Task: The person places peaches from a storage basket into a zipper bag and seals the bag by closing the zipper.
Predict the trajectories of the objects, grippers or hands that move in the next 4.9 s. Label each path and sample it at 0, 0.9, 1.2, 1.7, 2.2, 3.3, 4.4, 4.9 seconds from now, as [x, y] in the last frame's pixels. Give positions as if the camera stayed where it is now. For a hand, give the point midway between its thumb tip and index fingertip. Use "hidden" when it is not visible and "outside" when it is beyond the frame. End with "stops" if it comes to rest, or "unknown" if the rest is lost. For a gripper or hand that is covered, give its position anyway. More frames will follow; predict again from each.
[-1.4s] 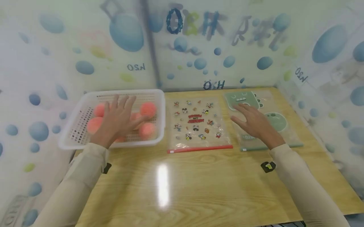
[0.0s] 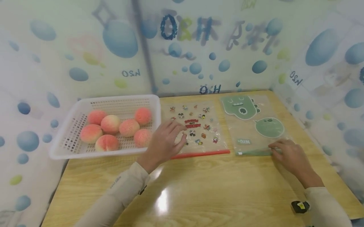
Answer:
clear zipper bag with green cartoon print: [254, 124] [234, 126] [231, 127] [223, 129] [219, 130] [238, 138] stops
left hand: [183, 132] [211, 140] [211, 144] [201, 134] [195, 129] [200, 134] [144, 132] unknown
right hand: [267, 149] [231, 138] [229, 137] [229, 146] [237, 149] [229, 148] stops

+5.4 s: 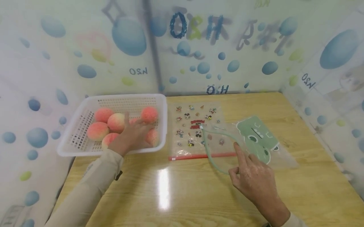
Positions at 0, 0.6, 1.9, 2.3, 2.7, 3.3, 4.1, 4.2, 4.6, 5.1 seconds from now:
pink and yellow peach: [151, 137] [151, 132] [152, 129] [153, 129] [153, 128] [154, 129] [168, 131] [170, 133] [177, 137] [187, 143]
left hand: [151, 135] [151, 132] [152, 131] [152, 130] [152, 130] [152, 130] [166, 133] [168, 134] [174, 138] [184, 145]

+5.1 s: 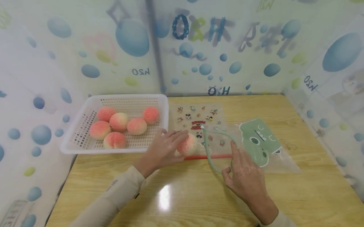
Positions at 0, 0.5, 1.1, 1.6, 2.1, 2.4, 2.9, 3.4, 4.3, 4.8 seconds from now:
pink and yellow peach: [187, 144] [194, 148] [203, 152] [208, 149] [214, 147] stops
left hand: [184, 146] [191, 150] [201, 154] [208, 152] [202, 150] [199, 149] [196, 145] [188, 137] [168, 129] [155, 125]

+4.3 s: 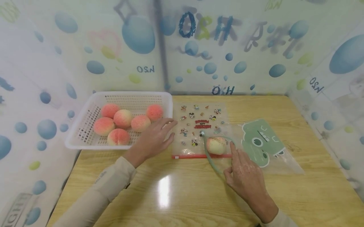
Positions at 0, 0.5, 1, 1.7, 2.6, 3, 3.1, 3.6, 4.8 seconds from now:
pink and yellow peach: [140, 124] [140, 124] [142, 123] [142, 123] [142, 124] [143, 124] [145, 124] [152, 122] [169, 123]
left hand: [173, 128] [160, 123] [150, 121] [143, 123] [140, 123] [142, 125] [144, 125] [149, 122] [165, 125]

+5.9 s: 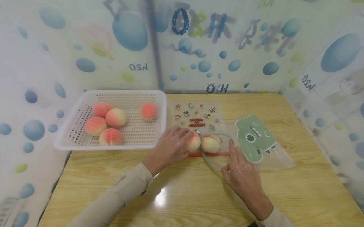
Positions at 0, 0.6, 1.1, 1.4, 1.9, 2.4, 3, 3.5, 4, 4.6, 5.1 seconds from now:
pink and yellow peach: [211, 144] [211, 144] [220, 145] [222, 145] [232, 146] stops
pink and yellow peach: [191, 141] [198, 145] [208, 151] [213, 153] [219, 152] [217, 141] stops
left hand: [187, 142] [194, 147] [202, 152] [208, 155] [208, 154] [207, 156] [195, 153] [185, 151] [169, 135] [145, 122] [126, 116]

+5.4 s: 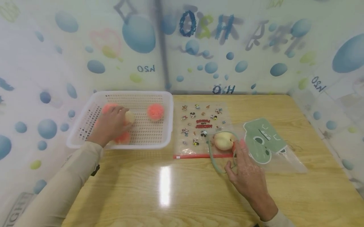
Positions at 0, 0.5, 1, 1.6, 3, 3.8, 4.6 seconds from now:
pale yellow peach with pink blush: [126, 118] [126, 117] [126, 118] [128, 119] [145, 123] [156, 126] [189, 137]
left hand: [127, 117] [126, 116] [125, 117] [126, 118] [143, 124] [154, 127] [185, 139]

